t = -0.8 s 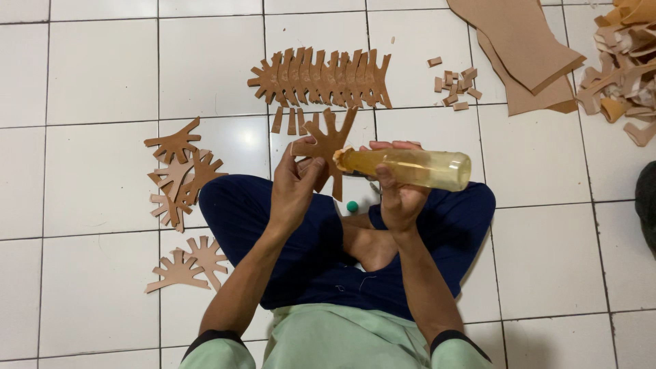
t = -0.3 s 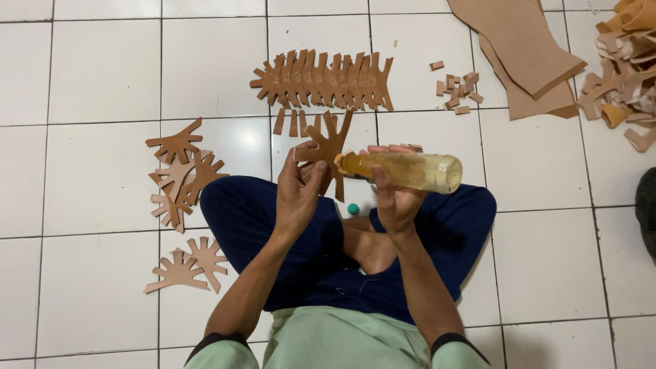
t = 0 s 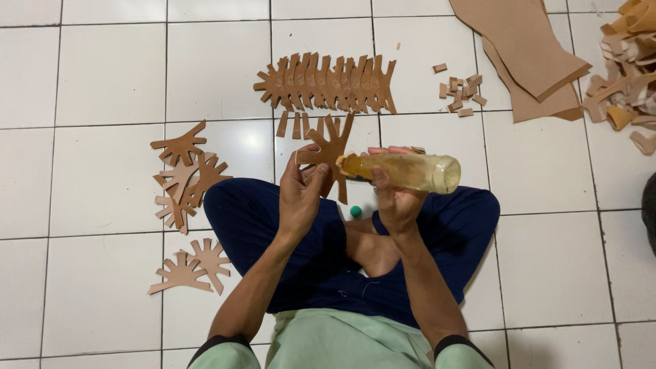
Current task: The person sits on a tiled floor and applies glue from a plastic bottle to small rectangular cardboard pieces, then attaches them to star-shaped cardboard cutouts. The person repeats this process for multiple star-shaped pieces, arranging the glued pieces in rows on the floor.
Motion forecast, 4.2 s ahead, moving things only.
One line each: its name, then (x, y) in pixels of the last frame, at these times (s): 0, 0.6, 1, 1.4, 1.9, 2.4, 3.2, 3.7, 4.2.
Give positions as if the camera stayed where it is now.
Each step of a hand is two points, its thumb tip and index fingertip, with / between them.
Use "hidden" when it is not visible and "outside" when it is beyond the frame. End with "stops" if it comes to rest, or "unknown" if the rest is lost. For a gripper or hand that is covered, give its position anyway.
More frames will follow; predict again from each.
plastic glue bottle: (402, 170) (403, 160) (439, 178) (436, 177) (430, 170) (426, 170) (426, 180) (419, 180) (410, 177)
star-shaped cardboard cutout: (331, 153) (282, 127) (263, 79) (262, 87) stops
star-shaped cardboard cutout: (180, 145) (180, 145) (180, 145) (180, 145) (176, 145) (211, 123) (332, 153) (343, 166) (340, 162)
left hand: (323, 165)/(320, 148) (274, 135)/(270, 126) (256, 81)/(248, 76) (246, 80)/(222, 79) (183, 152)/(162, 148) (201, 116)/(202, 113) (328, 169)/(328, 168) (341, 182)/(345, 180) (338, 179)/(341, 179)
right hand: (375, 166)/(392, 146) (390, 158)/(394, 149) (448, 170)/(431, 169) (442, 169)/(429, 167) (436, 161)/(422, 162) (427, 163)/(417, 157) (402, 176)/(413, 155) (391, 173)/(407, 157) (383, 174)/(399, 156)

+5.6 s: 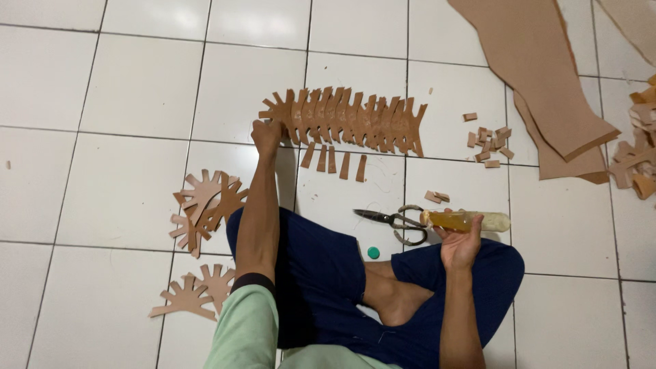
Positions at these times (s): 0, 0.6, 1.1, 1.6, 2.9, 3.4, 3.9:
plastic glue bottle: (467, 220) (458, 215) (447, 215) (388, 211) (426, 226) (437, 215) (442, 213)
star-shaped cardboard cutout: (229, 199) (225, 197) (234, 157) (357, 193) (358, 204) (355, 201) (271, 119)
left hand: (284, 115)/(275, 118) (211, 194)/(201, 189) (232, 165)/(221, 155) (344, 190)/(346, 173) (352, 214)/(348, 203) (346, 208)/(342, 198) (265, 117)/(254, 105)
right hand: (485, 216)/(461, 208) (477, 212)/(451, 203) (461, 210)/(436, 203) (395, 207)/(379, 200) (402, 224)/(418, 204) (414, 214)/(426, 198) (444, 204)/(437, 194)

